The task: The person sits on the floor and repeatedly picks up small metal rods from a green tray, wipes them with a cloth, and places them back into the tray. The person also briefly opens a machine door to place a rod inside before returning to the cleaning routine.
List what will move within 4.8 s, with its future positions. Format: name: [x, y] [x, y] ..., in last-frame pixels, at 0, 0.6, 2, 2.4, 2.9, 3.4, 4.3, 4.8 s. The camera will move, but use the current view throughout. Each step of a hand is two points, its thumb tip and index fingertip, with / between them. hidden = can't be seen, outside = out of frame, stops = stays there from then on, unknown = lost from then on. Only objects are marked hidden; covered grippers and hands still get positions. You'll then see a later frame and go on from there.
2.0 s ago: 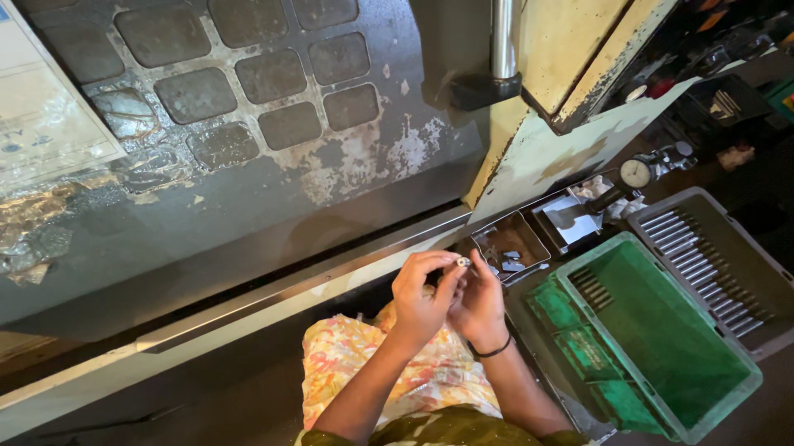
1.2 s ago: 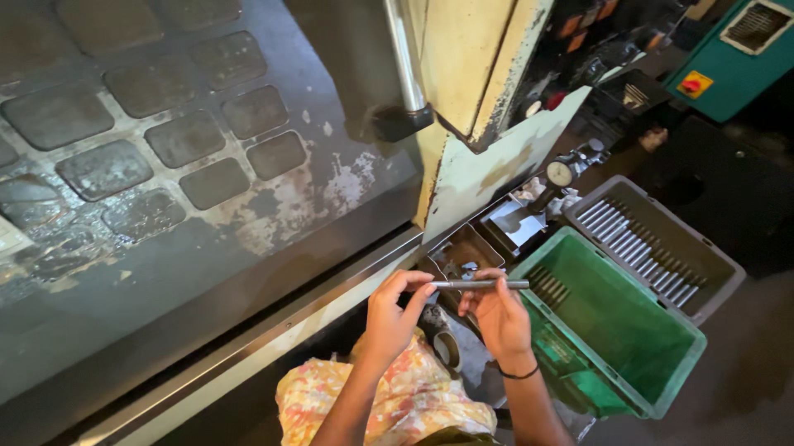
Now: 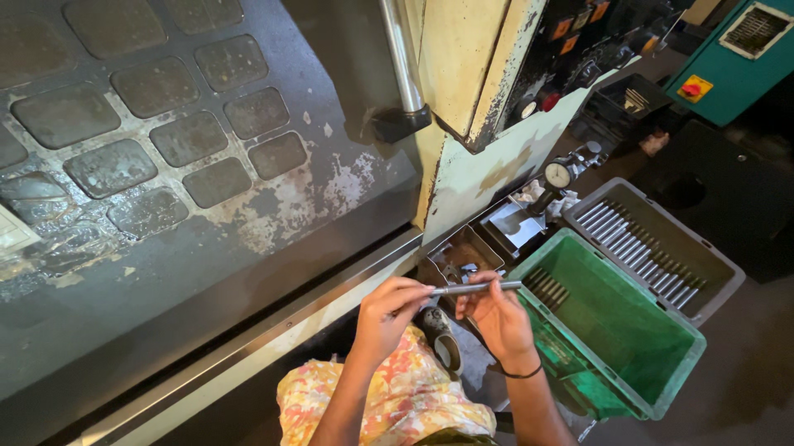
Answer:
steel rod: [475, 289] [471, 289] [476, 272] [483, 263] [497, 216] [346, 289] [143, 199] [66, 164]
grey sliding machine door with handle: [159, 177] [159, 177] [159, 177] [159, 177] [202, 168] outside outside outside
left hand: [422, 300]/[428, 286] [421, 292]/[420, 287] [422, 224]/[412, 232] [433, 175]/[408, 147] [460, 84]/[437, 71] [256, 176]/[234, 159] outside outside
right hand: [498, 280]/[476, 280] [494, 284]/[474, 283] [501, 266]/[479, 264] [501, 252]/[479, 250] [521, 211]/[499, 206] [393, 229]/[369, 232] [105, 141]/[104, 154] [176, 125]/[157, 133]

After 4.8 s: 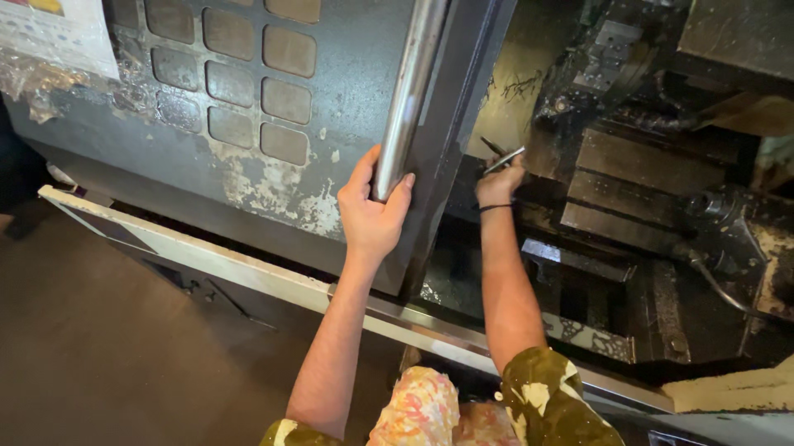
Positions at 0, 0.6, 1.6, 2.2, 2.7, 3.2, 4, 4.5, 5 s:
steel rod: [495, 149] [495, 146] [483, 145] [482, 141] [473, 146] [473, 146] hidden hidden hidden
steel rod: [504, 161] [486, 145] [493, 163] [485, 180] [487, 181] [530, 240] outside outside outside
grey sliding machine door with handle: [203, 94] [204, 92] [202, 89] [200, 88] [200, 92] [204, 89] [487, 179] [514, 187] [508, 197]
left hand: [409, 176]/[389, 146] [412, 180]/[392, 147] [412, 177]/[392, 146] [411, 179]/[392, 147] [403, 179]/[384, 149] [395, 162]/[385, 158] outside/[779, 261] outside outside
right hand: [526, 149]/[510, 147] [503, 133]/[482, 132] [479, 160]/[484, 143] [484, 158]/[481, 161] [481, 163]/[483, 145] [524, 249]/[524, 230] outside outside outside

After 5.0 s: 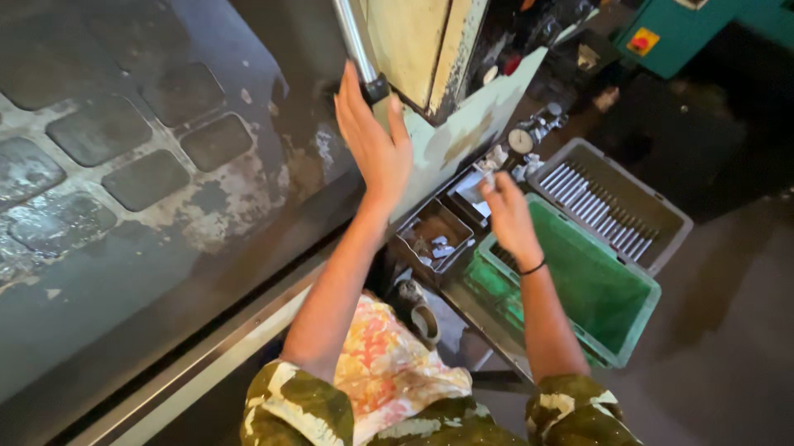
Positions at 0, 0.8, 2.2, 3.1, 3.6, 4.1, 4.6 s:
steel rod: [490, 183] [435, 246] [497, 179] [499, 177] [497, 180] [497, 179] [474, 189]
left hand: [395, 97]/[348, 66] [397, 279]/[395, 272] [396, 272]/[398, 270] [398, 271]/[401, 271] [396, 271]/[399, 271] [397, 272]/[399, 271] [382, 263]/[385, 265]
right hand: [484, 190]/[484, 187] [441, 268]/[442, 254] [481, 180]/[499, 167] [479, 179]/[501, 166] [477, 179]/[500, 167] [477, 179]/[498, 167] [462, 193]/[476, 182]

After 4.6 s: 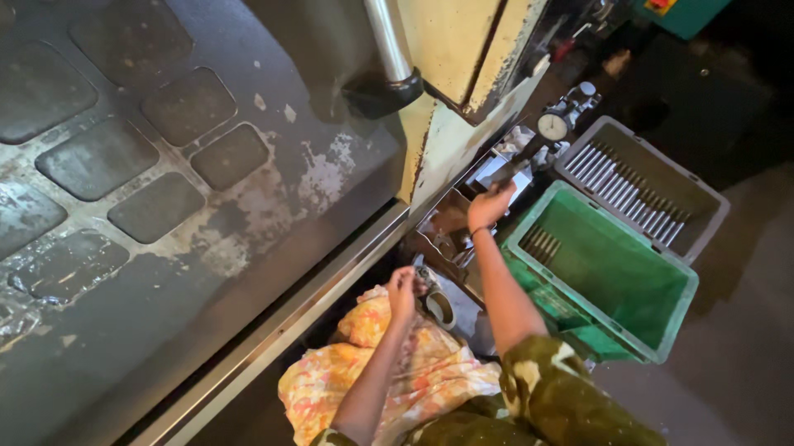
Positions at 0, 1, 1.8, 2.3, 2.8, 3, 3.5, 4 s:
steel rod: [506, 183] [516, 296] [496, 297] [417, 299] [379, 333] [375, 332] [366, 338] [367, 341]
dark metal snap gauge: hidden [473, 232] [443, 246] [357, 317] [347, 341] [350, 344] [354, 346] [356, 346]
left hand: [411, 267]/[414, 268] [471, 235]/[473, 230] [450, 247]/[440, 243] [334, 310]/[354, 312] [333, 316]/[340, 329] [339, 317]/[344, 332] [345, 319]/[353, 329] [343, 320]/[350, 336]
right hand: [493, 188]/[508, 176] [499, 294]/[506, 277] [482, 296]/[483, 283] [436, 300]/[418, 288] [403, 334]/[385, 325] [396, 334]/[384, 325] [387, 338]/[373, 332] [384, 340]/[370, 336]

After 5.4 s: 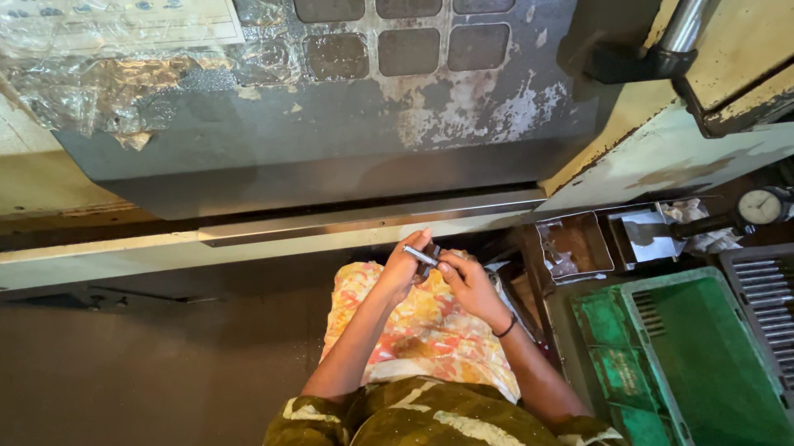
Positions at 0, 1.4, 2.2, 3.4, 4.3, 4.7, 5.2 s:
steel rod: [429, 260] [500, 281] [570, 288] [594, 291] [597, 288] [552, 270] [446, 270]
dark metal snap gauge: [428, 259] [505, 263] [571, 257] [573, 262] hidden hidden hidden
small steel snap gauge: hidden hidden hidden hidden [578, 251] [525, 244] [435, 260]
left hand: [425, 230]/[425, 250] [517, 248]/[508, 262] [575, 252]/[567, 266] [580, 237]/[585, 233] [569, 258]/[573, 253] [523, 229]/[530, 231] [430, 240]/[441, 249]
right hand: [441, 266]/[437, 266] [488, 287]/[495, 303] [558, 290]/[557, 307] [577, 294]/[574, 297] [580, 292]/[577, 296] [547, 279]/[553, 275] [451, 279]/[453, 268]

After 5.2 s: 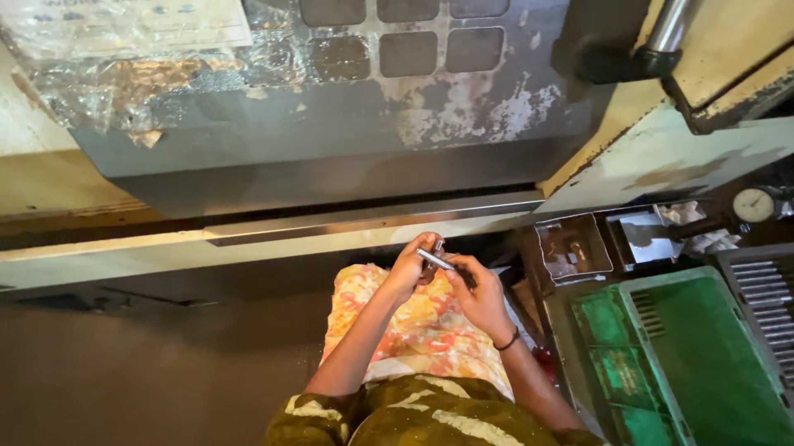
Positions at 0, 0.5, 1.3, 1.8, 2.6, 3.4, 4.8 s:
steel rod: [444, 264] [437, 265] [438, 269] [444, 272] [511, 287] [600, 314] [588, 308]
small steel snap gauge: [433, 255] [432, 263] [436, 268] [440, 269] [491, 258] [565, 252] hidden
left hand: [429, 236]/[439, 245] [428, 240]/[438, 251] [435, 248]/[441, 251] [441, 249]/[447, 257] [487, 246]/[494, 245] [561, 250]/[561, 250] [558, 262]/[551, 256]
right hand: [449, 272]/[451, 262] [447, 269]/[445, 260] [445, 272]/[438, 268] [443, 277]/[442, 276] [497, 286]/[503, 294] [585, 312]/[586, 311] [590, 329]/[598, 314]

